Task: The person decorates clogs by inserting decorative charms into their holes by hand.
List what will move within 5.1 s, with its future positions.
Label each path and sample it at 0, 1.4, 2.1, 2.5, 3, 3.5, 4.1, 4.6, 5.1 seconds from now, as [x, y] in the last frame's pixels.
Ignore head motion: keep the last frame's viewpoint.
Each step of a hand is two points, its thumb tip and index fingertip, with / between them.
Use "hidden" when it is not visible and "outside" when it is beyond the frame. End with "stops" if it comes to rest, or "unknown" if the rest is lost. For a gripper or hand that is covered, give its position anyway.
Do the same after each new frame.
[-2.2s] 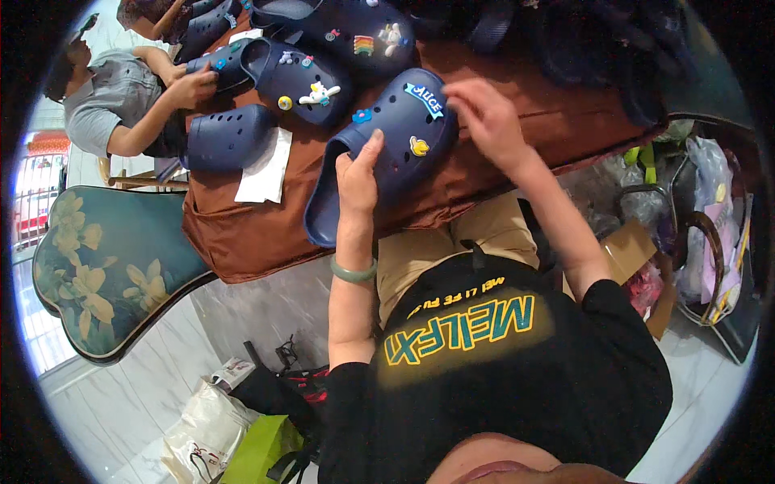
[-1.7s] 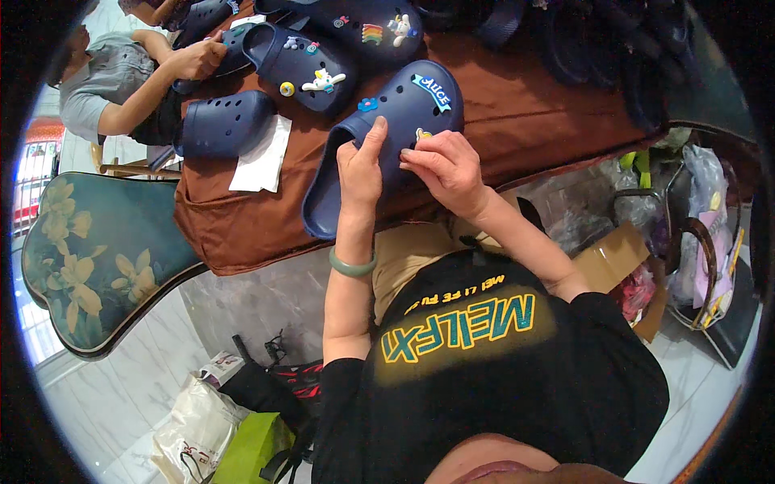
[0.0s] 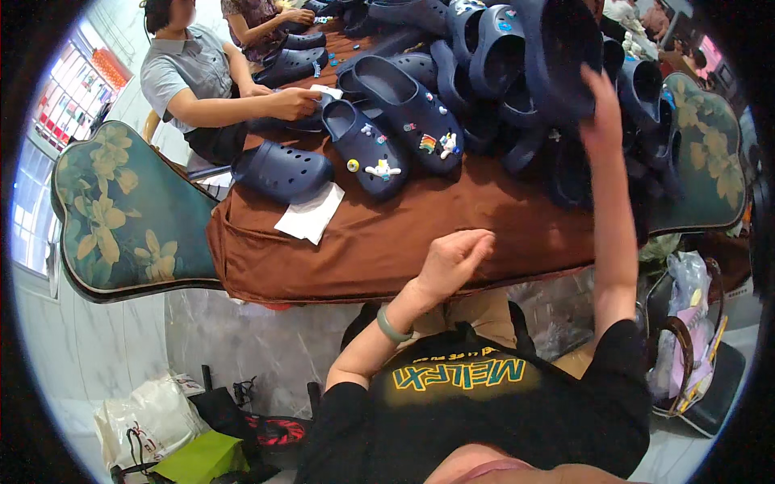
navy clog with ALICE charm: [559, 54] [516, 20] [520, 16] [523, 14] [523, 14] [523, 14] hidden hidden hidden
navy clog: [412, 111] [421, 142] [419, 242] [422, 245] [423, 240] [422, 247] [419, 248] [421, 241] [419, 241]
white bunny charm with blue hat: [448, 144] [482, 178] [462, 218] [457, 222] [440, 202] [415, 208] [410, 196] [451, 185] [462, 194]
rainbow charm: [427, 143] [459, 190] [459, 242] [454, 245] [459, 241] stops
small lavender heart charm: [442, 110] [459, 135] [428, 211] [425, 215] [428, 212] [409, 220] hidden hidden hidden
small teal and pink charm: [409, 126] [442, 125] [408, 217] [405, 222] [411, 219] stops
left hand: [484, 244]/[486, 234] [449, 161]/[417, 158] [430, 240]/[438, 233] [422, 235]/[432, 229] [425, 240]/[434, 233] [421, 244]/[428, 234] [427, 244]/[437, 231] stops
right hand: [567, 78]/[568, 56] [519, 39]/[530, 36] [466, 218]/[454, 196] [459, 232]/[452, 215] [443, 205]/[438, 200] [414, 215]/[411, 209] [410, 199]/[414, 198] [444, 197]/[445, 184] [456, 256]/[447, 221]

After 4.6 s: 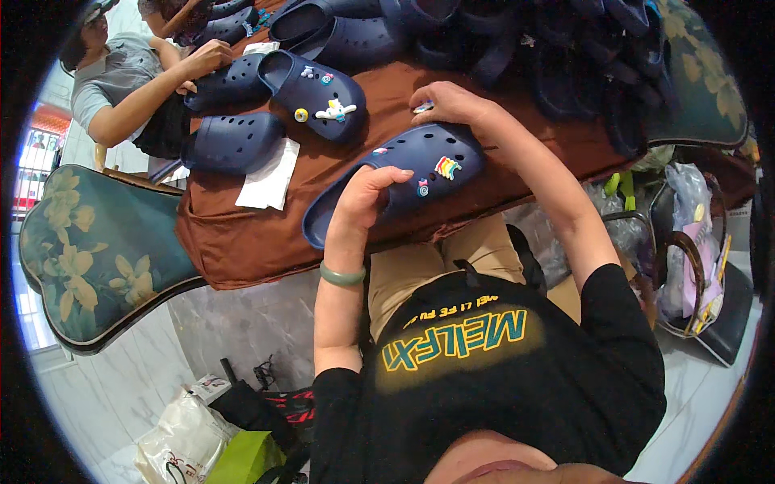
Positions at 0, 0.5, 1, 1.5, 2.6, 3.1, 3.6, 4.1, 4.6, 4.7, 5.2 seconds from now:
navy clog: [397, 177] [394, 177] [393, 177] [393, 181] [398, 188] [396, 184] [397, 186] [400, 179] [399, 174] [397, 176] [408, 188]
white bunny charm with blue hat: [423, 108] [435, 115] stops
rainbow charm: [448, 167] [444, 169] hidden hidden hidden [457, 105] stops
left hand: [404, 169]/[415, 159] [409, 174]/[419, 157] [407, 176]/[417, 159] [395, 171]/[398, 157] [387, 159]/[386, 161] [380, 157]/[384, 161] [371, 154]/[378, 148] [379, 148]/[378, 159] [377, 159]/[384, 161] [376, 164]/[386, 161] [403, 211]/[408, 191]
right hand: [417, 121]/[415, 107] [442, 187]/[424, 148] [429, 161]/[430, 143] [402, 133]/[394, 127] [396, 101]/[403, 102] [441, 100]/[443, 98] [416, 199]/[410, 148] [413, 184]/[413, 163] [438, 182]/[444, 184] [451, 151]/[456, 145] [448, 125]/[439, 107]

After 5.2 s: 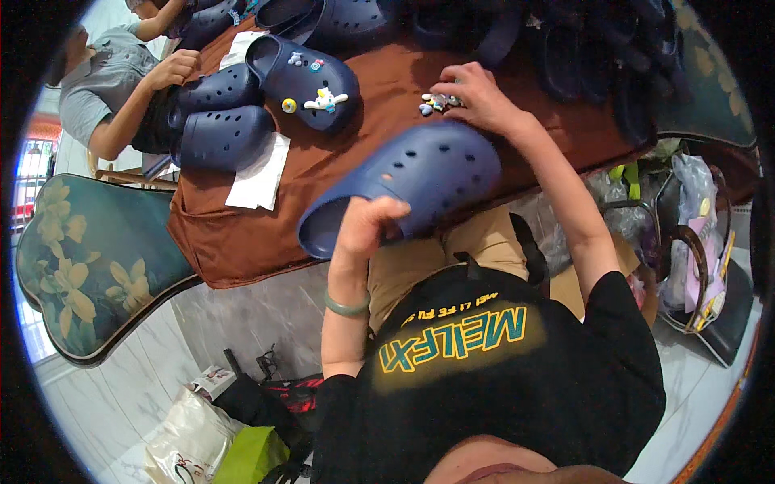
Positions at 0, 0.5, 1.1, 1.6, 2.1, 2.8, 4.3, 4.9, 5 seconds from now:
navy clog: [406, 181] [408, 176] [399, 172] [401, 174] [400, 172] [399, 171] [400, 171] [403, 165] [398, 170]
white bunny charm with blue hat: [438, 100] [461, 78] [449, 165] [465, 125] [470, 144] [453, 133] [453, 129] [461, 130] [454, 132]
left hand: [401, 206]/[406, 183] [390, 187]/[396, 168] [387, 164]/[393, 164] [397, 181]/[404, 170] [392, 167]/[402, 174] [402, 172]/[415, 177] [411, 145]/[433, 137] [407, 191]/[428, 155] [402, 200]/[422, 155]
right hand: [449, 110]/[438, 91] [471, 79]/[465, 73] [466, 178]/[461, 161] [474, 135]/[469, 122] [478, 156]/[476, 139] [472, 145]/[468, 132] [454, 141]/[457, 131] [456, 142]/[455, 118] [448, 145]/[443, 111]

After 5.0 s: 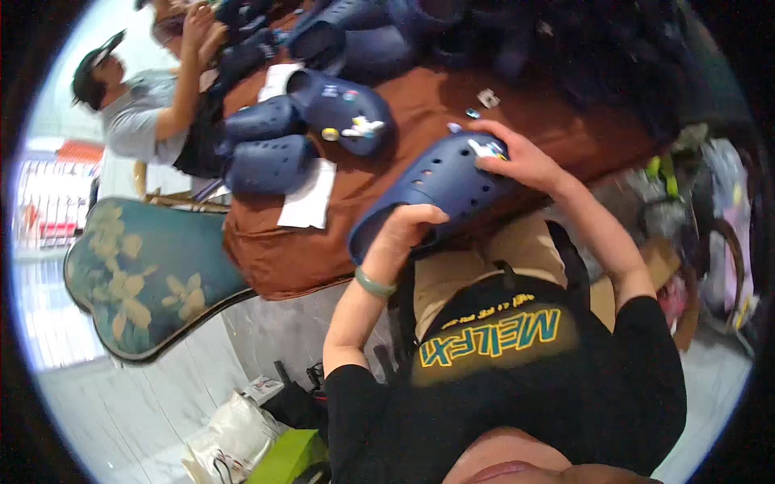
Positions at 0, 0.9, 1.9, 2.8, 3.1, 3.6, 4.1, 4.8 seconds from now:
left hand: [440, 217]/[457, 174] [444, 205]/[462, 171] [430, 185]/[448, 173] [432, 203]/[454, 174] [429, 201]/[450, 182] [430, 204]/[453, 178] [433, 209]/[454, 174] [438, 214]/[459, 178]
right hand: [480, 164]/[473, 132] [486, 159]/[485, 139] [486, 154]/[482, 137] [492, 189]/[473, 173] [483, 197]/[470, 189] [481, 202]/[472, 189] [498, 169]/[491, 120] [512, 96]/[496, 68]

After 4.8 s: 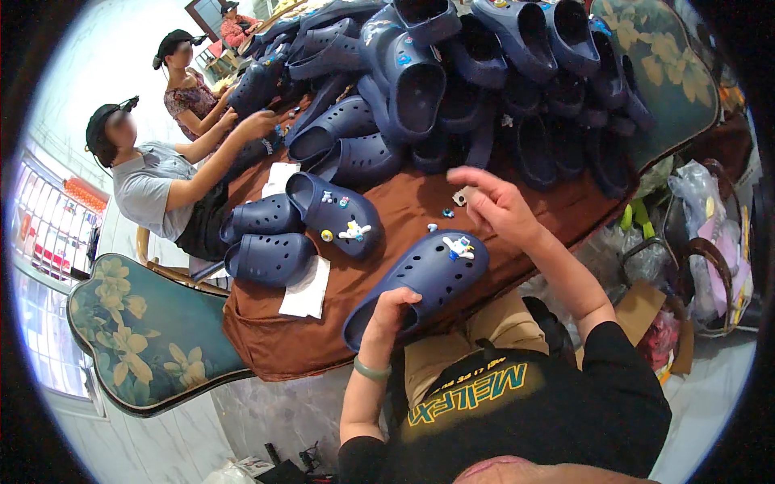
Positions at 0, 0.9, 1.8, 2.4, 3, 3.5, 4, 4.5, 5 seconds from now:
navy clog: [419, 281] [381, 269] [380, 279] [405, 282] [409, 281] [412, 284] [409, 282] [400, 290] [394, 290]
white bunny charm with blue hat: [459, 248] [402, 224] [408, 233] [431, 243] [447, 242] [453, 249] [452, 247] hidden hidden
rainbow charm: [461, 197] [461, 197] [461, 197] [461, 197] [460, 195] [469, 199] [473, 190] [408, 259] [405, 253]
left hand: [415, 298]/[433, 266] [391, 275]/[392, 268] [406, 281]/[399, 257] [398, 291]/[403, 276] [409, 294]/[408, 262] [415, 304]/[414, 269] [416, 306]/[413, 269] [419, 305]/[416, 272] [419, 295]/[419, 270]
right hand: [468, 192]/[454, 169] [423, 273]/[415, 258] [415, 284]/[429, 286] [470, 226]/[473, 222] [461, 199]/[459, 188] [468, 202]/[468, 191] [474, 196]/[474, 188] [421, 258]/[411, 254] [426, 256]/[417, 251]

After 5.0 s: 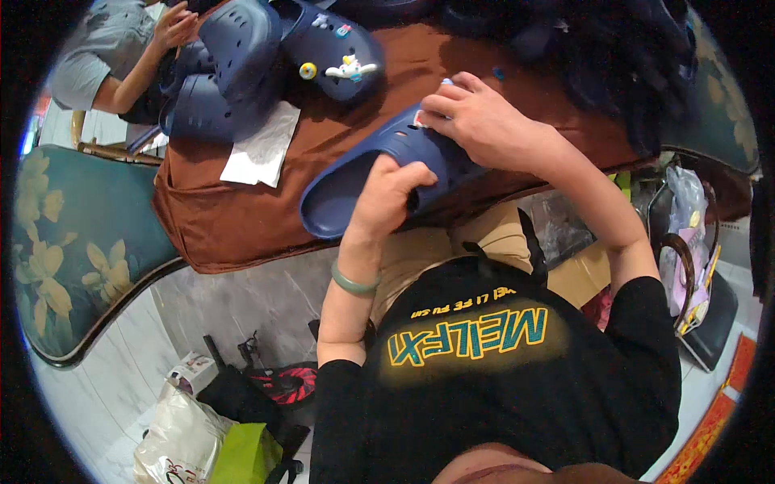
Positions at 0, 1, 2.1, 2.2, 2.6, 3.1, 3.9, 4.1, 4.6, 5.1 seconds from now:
navy clog: [397, 163] [417, 151] [415, 148] [414, 153] [405, 152] [415, 157] [418, 150] [420, 162] [421, 162] [427, 152]
white bunny charm with blue hat: hidden [473, 116] [475, 111] [478, 119] [471, 115] [479, 117] [480, 116] [493, 139] [494, 138] [486, 122]
rainbow charm: [420, 119] [418, 114] [419, 110] [423, 116] [417, 112] [425, 114] [425, 113] [435, 137] [435, 135] [429, 120]
blue lollipop charm with pink bow: hidden [489, 135] [470, 143] [473, 148] [465, 144] [469, 146] [473, 148] [484, 174] [483, 172] [476, 156]
small lavender heart charm: [446, 82] [446, 82] [446, 82] [446, 82] [446, 82] [446, 82] [446, 82] [446, 82] [442, 81] [494, 96]
small teal and pink charm: [498, 74] [498, 74] hidden hidden hidden [449, 169] [447, 175] hidden hidden hidden
left hand: [432, 178]/[438, 145] [398, 149]/[410, 149] [408, 151]/[423, 143] [413, 155]/[424, 147] [394, 153]/[405, 140] [409, 141]/[423, 137] [440, 169]/[441, 153] [454, 202]/[444, 171] [454, 206]/[441, 178] [451, 189]/[445, 165]
right hand: [447, 131]/[435, 120] [494, 139]/[498, 128] [498, 83]/[496, 74] [495, 80]/[495, 69] [518, 96]/[516, 90] [449, 180]/[457, 174] [462, 200]/[453, 181] [505, 172]/[504, 162] [447, 86]/[442, 77] [505, 93]/[504, 75]

